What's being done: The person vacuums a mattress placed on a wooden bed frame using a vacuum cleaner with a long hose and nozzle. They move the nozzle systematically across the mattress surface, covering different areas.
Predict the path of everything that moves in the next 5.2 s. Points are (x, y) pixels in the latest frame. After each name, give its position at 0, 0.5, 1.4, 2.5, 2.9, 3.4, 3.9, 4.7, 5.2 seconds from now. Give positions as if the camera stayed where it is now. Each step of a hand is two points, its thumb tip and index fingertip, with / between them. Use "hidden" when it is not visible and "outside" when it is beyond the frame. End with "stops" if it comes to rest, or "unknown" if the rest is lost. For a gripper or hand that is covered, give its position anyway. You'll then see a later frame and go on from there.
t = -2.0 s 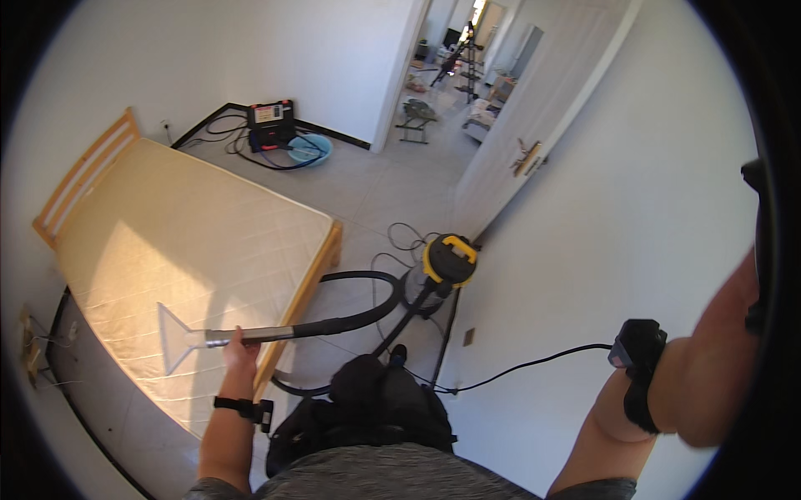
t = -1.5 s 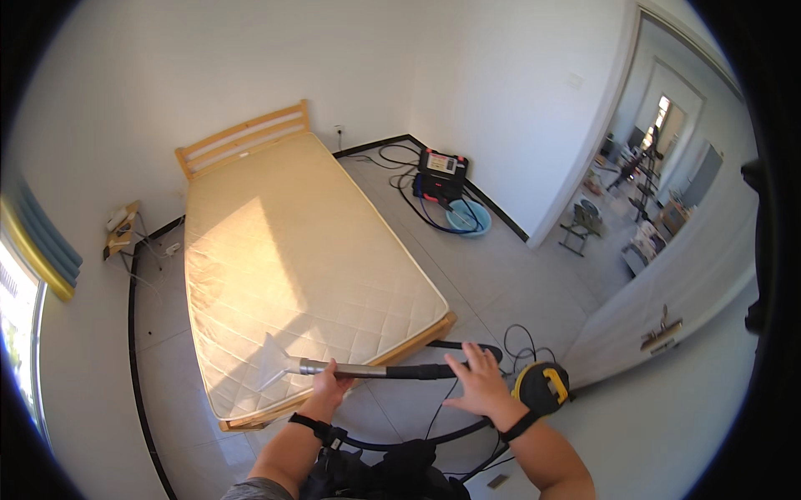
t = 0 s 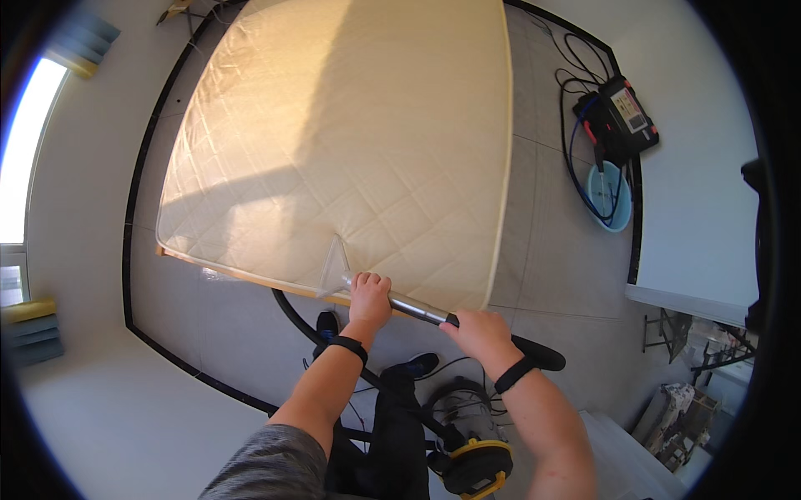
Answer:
vacuum wand with clear nozzle and black hose: (436, 316) (563, 374) (642, 368) hidden hidden hidden hidden (646, 182) (537, 124)
left hand: (385, 293)/(387, 289) (519, 355)/(522, 345) (545, 302)/(554, 293) unknown
right hand: (444, 326)/(463, 326) (571, 390)/(585, 393) (667, 443)/(704, 397) unknown

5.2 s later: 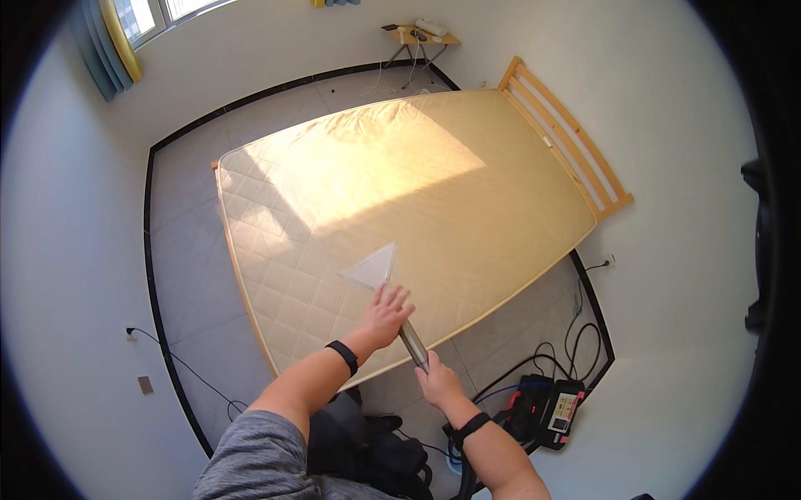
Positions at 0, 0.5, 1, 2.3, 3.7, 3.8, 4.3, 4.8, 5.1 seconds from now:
vacuum wand with clear nozzle and black hose: (419, 355) (340, 294) (324, 308) (415, 465) (359, 283) (361, 286) (418, 390) (459, 437) (436, 317)
left hand: (399, 321)/(407, 310) (310, 250)/(316, 241) (301, 268)/(307, 251) (390, 419)/(398, 407) (333, 243)/(341, 231) (338, 249)/(344, 235) (389, 340)/(397, 330) (434, 382)/(444, 372) (405, 271)/(410, 258)
right hand: (416, 372)/(427, 360) (342, 315)/(351, 300) (329, 336)/(339, 330) outside/(429, 494) (370, 307)/(378, 314) (371, 311)/(380, 315) (425, 419)/(432, 418) (462, 469)/(468, 464) (449, 343)/(452, 345)

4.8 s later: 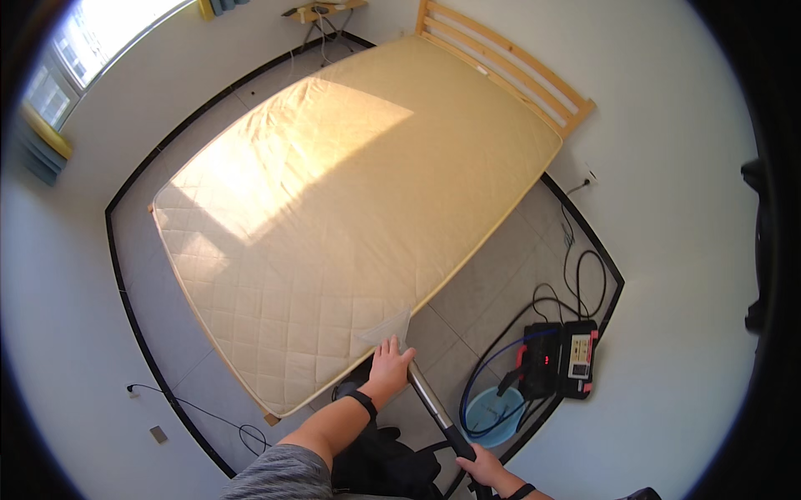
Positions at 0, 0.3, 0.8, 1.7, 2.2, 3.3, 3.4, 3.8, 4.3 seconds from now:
vacuum wand with clear nozzle and black hose: (444, 422) (381, 293) (347, 259) (502, 383) (401, 224) (518, 343) (526, 349) (494, 250) (408, 177)
left hand: (402, 365)/(411, 352) (340, 251)/(342, 235) (310, 233)/(311, 215) (456, 343)/(460, 328) (360, 200)/(362, 185) (475, 310)/(476, 298) (483, 316)/(484, 304) (445, 216)/(446, 202) (370, 154)/(375, 146)
right hand: (454, 459)/(463, 450) (397, 321)/(405, 321) (365, 282)/(376, 283) (519, 415)/(522, 411) (424, 242)/(433, 247) (542, 370)/(544, 369) (548, 373)/(549, 373) (523, 275)/(523, 277) (431, 189)/(439, 196)

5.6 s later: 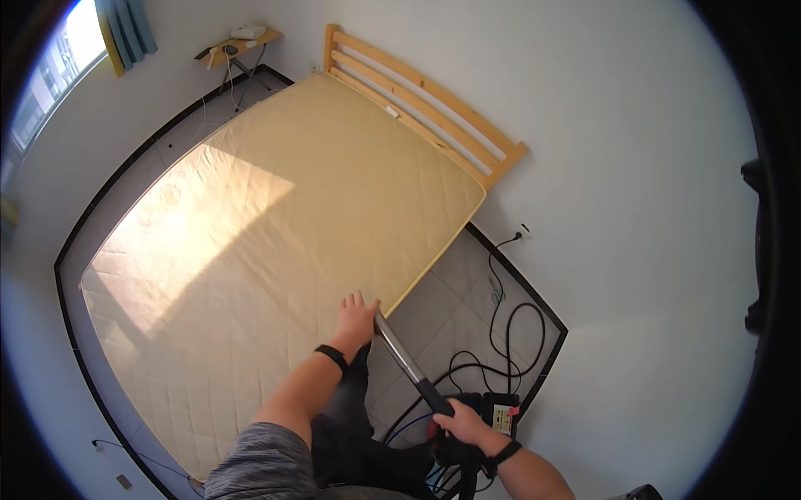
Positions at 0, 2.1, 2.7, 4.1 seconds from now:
vacuum wand with clear nozzle and black hose: (418, 377) (384, 233) (362, 235) (380, 183)
left hand: (373, 324)/(376, 302) (340, 207)/(339, 185) (325, 213)/(321, 193) (344, 166)/(342, 146)
right hand: (432, 418)/(438, 414) (409, 257)/(416, 258) (383, 258)/(392, 259) (403, 197)/(408, 201)

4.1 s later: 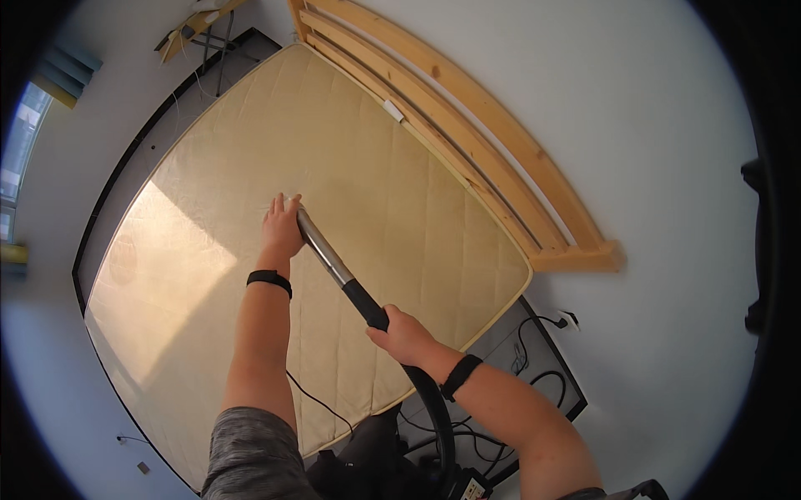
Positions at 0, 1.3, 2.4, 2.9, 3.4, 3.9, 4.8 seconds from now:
vacuum wand with clear nozzle and black hose: (345, 279) (517, 440) (461, 263) (560, 404) (502, 346) (404, 273) outside
left hand: (301, 230)/(297, 195) (478, 383)/(479, 347) (416, 210)/(411, 176) (532, 355)/(532, 323) (453, 289)/(446, 247) (362, 229)/(351, 193) (460, 472)/(470, 471)
right hand: (366, 332)/(382, 324) (522, 483)/(532, 472) (480, 306)/(486, 300) (565, 443)/(567, 440) (520, 395)/(527, 384) (425, 322)/(439, 316) outside

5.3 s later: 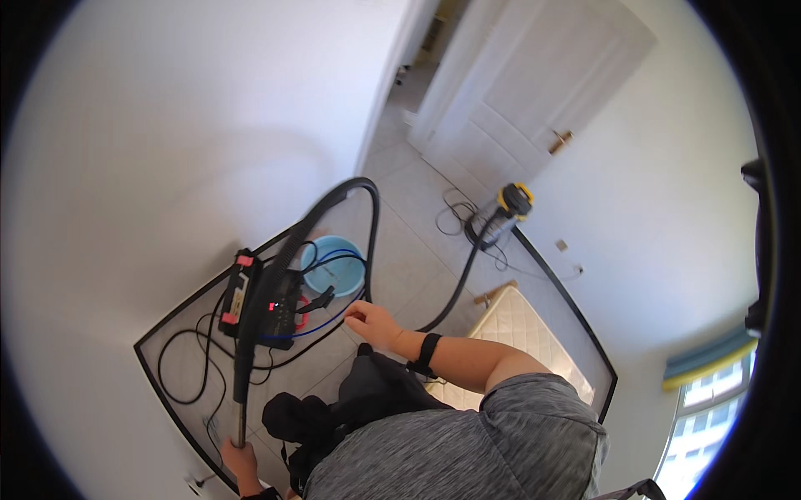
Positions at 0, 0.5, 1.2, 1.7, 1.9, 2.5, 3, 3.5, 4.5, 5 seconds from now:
vacuum wand with clear nozzle and black hose: (240, 394) (305, 247) (392, 207) (412, 235) (420, 237) (456, 248) (467, 231) (461, 246) (489, 236) (483, 255)
left hand: (244, 448)/(238, 447) (289, 296)/(280, 289) (358, 223)/(355, 218) (410, 239)/(395, 230) (422, 242)/(412, 237) (448, 260)/(444, 254) (439, 261)/(437, 256) (414, 280)/(405, 279) (440, 360)/(431, 365) (457, 364)/(451, 372)
right hand: (347, 324)/(346, 317) (465, 314)/(468, 317) (522, 260)/(528, 262) (522, 195)/(528, 200) (514, 190)/(520, 194) (521, 189)/(523, 191) (484, 228)/(474, 213) (467, 251)/(465, 245) (487, 233)/(484, 229) (480, 262)/(478, 259)

